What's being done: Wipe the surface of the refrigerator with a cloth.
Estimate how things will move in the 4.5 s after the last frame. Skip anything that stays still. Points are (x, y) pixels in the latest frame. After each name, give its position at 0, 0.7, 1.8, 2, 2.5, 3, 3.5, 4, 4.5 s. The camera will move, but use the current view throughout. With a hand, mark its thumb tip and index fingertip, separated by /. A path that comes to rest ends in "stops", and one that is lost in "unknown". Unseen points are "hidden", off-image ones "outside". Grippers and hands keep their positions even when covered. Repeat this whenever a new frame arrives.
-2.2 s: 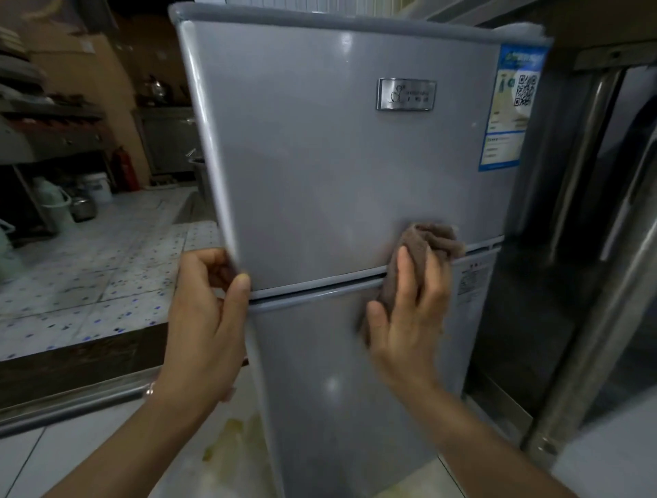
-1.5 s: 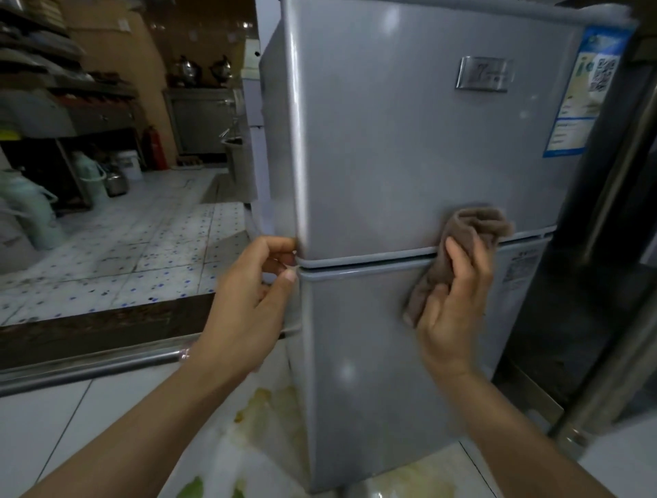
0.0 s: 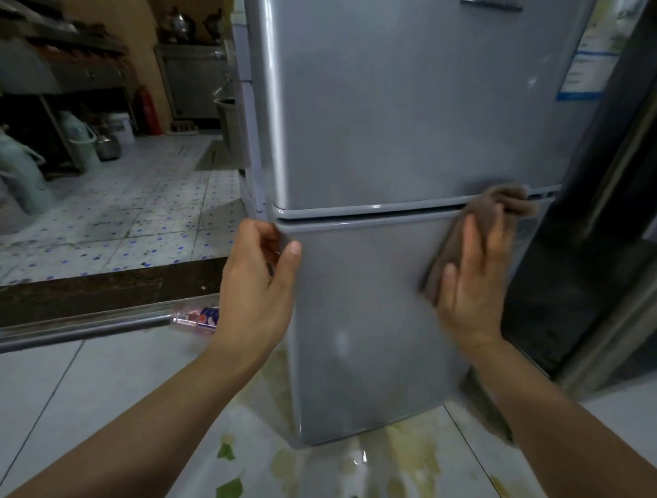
brown cleaning cloth: (474, 231) (515, 236) (447, 307) (441, 316) (375, 322) (327, 289) (314, 295) (325, 347) (377, 353)
left hand: (295, 237)/(289, 238) (289, 242)/(283, 241) (296, 310)/(293, 305) (297, 311)/(293, 308) (300, 312)/(293, 309) (239, 347)/(243, 319) (231, 350)/(232, 321) (255, 365)/(260, 336) (304, 341)/(290, 333)
right hand: (449, 250)/(470, 208) (492, 249)/(524, 218) (419, 315)/(454, 292) (413, 319)/(448, 295) (343, 349)/(339, 321) (316, 324)/(282, 301) (301, 330)/(288, 318) (342, 363)/(301, 362) (384, 369)/(353, 364)

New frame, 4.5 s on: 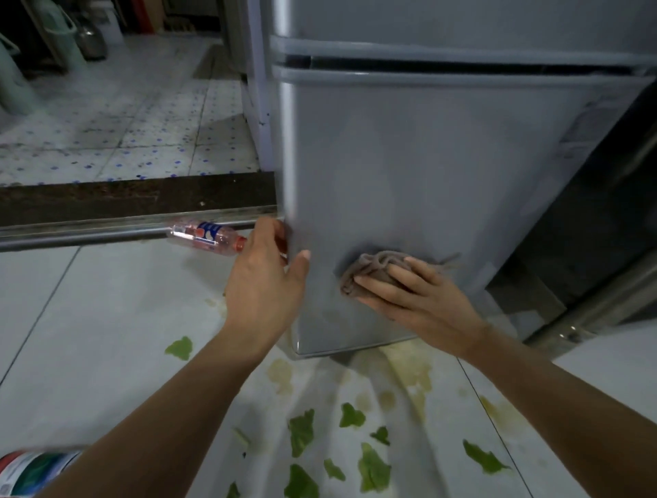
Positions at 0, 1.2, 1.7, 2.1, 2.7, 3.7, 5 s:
brown cleaning cloth: (385, 269) (505, 237) (532, 211) (452, 315) (420, 316) (381, 294) (309, 344)
left hand: (306, 247)/(290, 236) (301, 247)/(291, 240) (300, 248)/(292, 241) (302, 251)/(295, 242) (296, 276)/(294, 271) (282, 283)/(292, 271) (244, 315)/(251, 299)
right hand: (392, 286)/(357, 279) (482, 255)/(529, 220) (538, 218)/(578, 181) (465, 306)/(481, 283) (426, 310)/(458, 301) (365, 322)/(353, 292) (325, 368)/(288, 365)

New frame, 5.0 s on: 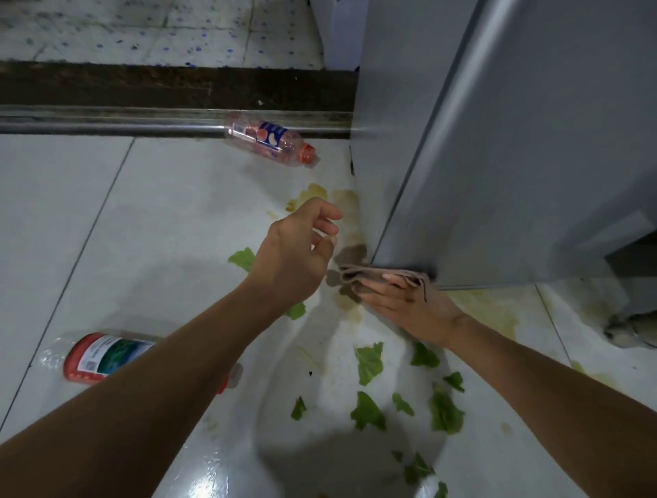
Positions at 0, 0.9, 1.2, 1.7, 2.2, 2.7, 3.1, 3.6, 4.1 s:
brown cleaning cloth: (382, 276) (526, 249) (494, 271) (544, 251) (546, 271) (547, 282) (527, 287) (434, 293) (359, 292)
left hand: (333, 233)/(341, 215) (415, 219)/(395, 204) (409, 220)/(389, 208) (411, 220)/(392, 212) (410, 222)/(392, 208) (411, 225)/(392, 210) (412, 225)/(397, 209) (414, 224)/(395, 210) (365, 240)/(389, 214)
right hand: (396, 304)/(357, 295) (538, 262)/(497, 252) (526, 298)/(477, 286) (542, 268)/(526, 252) (548, 283)/(580, 262) (560, 281)/(570, 268) (535, 278)/(562, 283) (451, 285)/(469, 287) (377, 286)/(398, 289)

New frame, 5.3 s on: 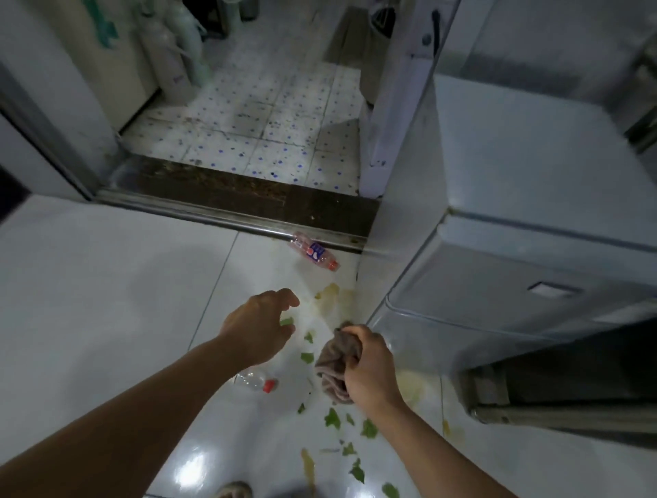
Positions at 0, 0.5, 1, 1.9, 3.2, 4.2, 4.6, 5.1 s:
brown cleaning cloth: (337, 365) (293, 226) (283, 142) (418, 155) (425, 206) (420, 189) (428, 157) (431, 132)
left hand: (294, 324)/(299, 300) (207, 182)/(224, 157) (162, 65)/(191, 62) (402, 83)/(426, 84) (433, 118)/(448, 113) (427, 110)/(452, 87) (427, 105)/(452, 86) (427, 95)/(443, 75)
right hand: (354, 355)/(338, 329) (313, 205)/(301, 180) (312, 138)/(329, 110) (436, 164)/(465, 146) (433, 215)/(437, 188) (415, 191)/(434, 172) (425, 157)/(446, 131) (423, 145)/(437, 113)

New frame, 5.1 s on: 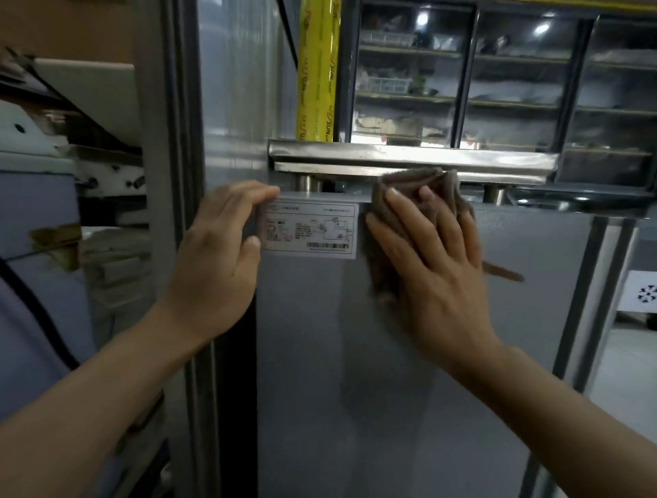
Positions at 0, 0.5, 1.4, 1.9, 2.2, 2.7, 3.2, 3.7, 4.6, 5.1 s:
brown cleaning cloth: (413, 226) (337, 228) (277, 365) (355, 300) (393, 394) (450, 402) (528, 398) (549, 380) (432, 432) (356, 465)
left hand: (250, 237)/(272, 189) (243, 240)/(255, 168) (199, 335)/(208, 288) (278, 349)/(255, 298) (289, 356)/(257, 305) (293, 377)/(256, 333) (292, 379)/(253, 338) (290, 381)/(250, 346) (280, 426)/(256, 389) (266, 453)/(256, 402)
right hand: (382, 265)/(375, 210) (323, 282)/(301, 231) (282, 428)/(258, 407) (344, 351)/(321, 308) (408, 435)/(366, 403) (441, 447)/(420, 401) (496, 430)/(511, 380) (508, 405)/(532, 355) (425, 466)/(398, 428) outside/(328, 479)

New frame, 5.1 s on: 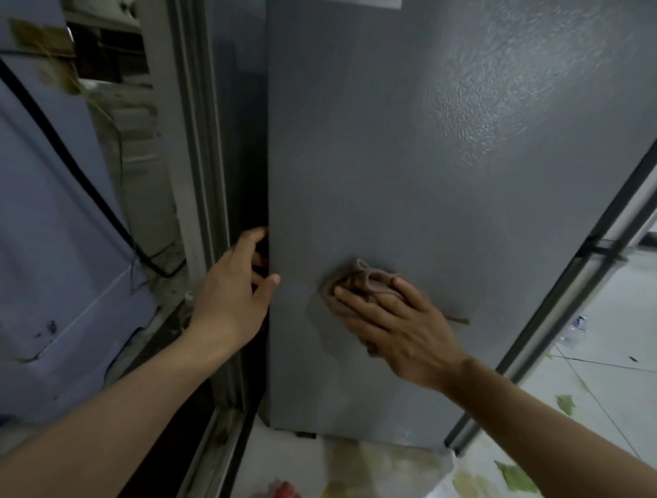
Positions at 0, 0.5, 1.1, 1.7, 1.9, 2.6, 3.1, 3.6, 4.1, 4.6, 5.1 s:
brown cleaning cloth: (364, 293) (327, 300) (286, 315) (334, 305) (342, 339) (452, 315) (504, 341) (467, 394) (407, 386) (361, 352) (333, 348)
left hand: (278, 270)/(269, 223) (269, 300)/(276, 247) (229, 325)/(237, 288) (281, 309)/(273, 291) (289, 314)/(270, 292) (292, 312)/(272, 299) (290, 314)/(275, 303) (286, 314)/(282, 299) (277, 343)/(270, 341) (271, 344)/(270, 344) (255, 357)/(272, 337)
right hand: (372, 331)/(336, 297) (339, 344)/(297, 308) (302, 350)/(272, 327) (335, 341)/(305, 316) (359, 378)/(321, 352) (457, 339)/(426, 317) (493, 365)/(494, 328) (475, 427)/(448, 394) (425, 416)/(392, 395) (368, 384)/(340, 361) (339, 378)/(308, 356)

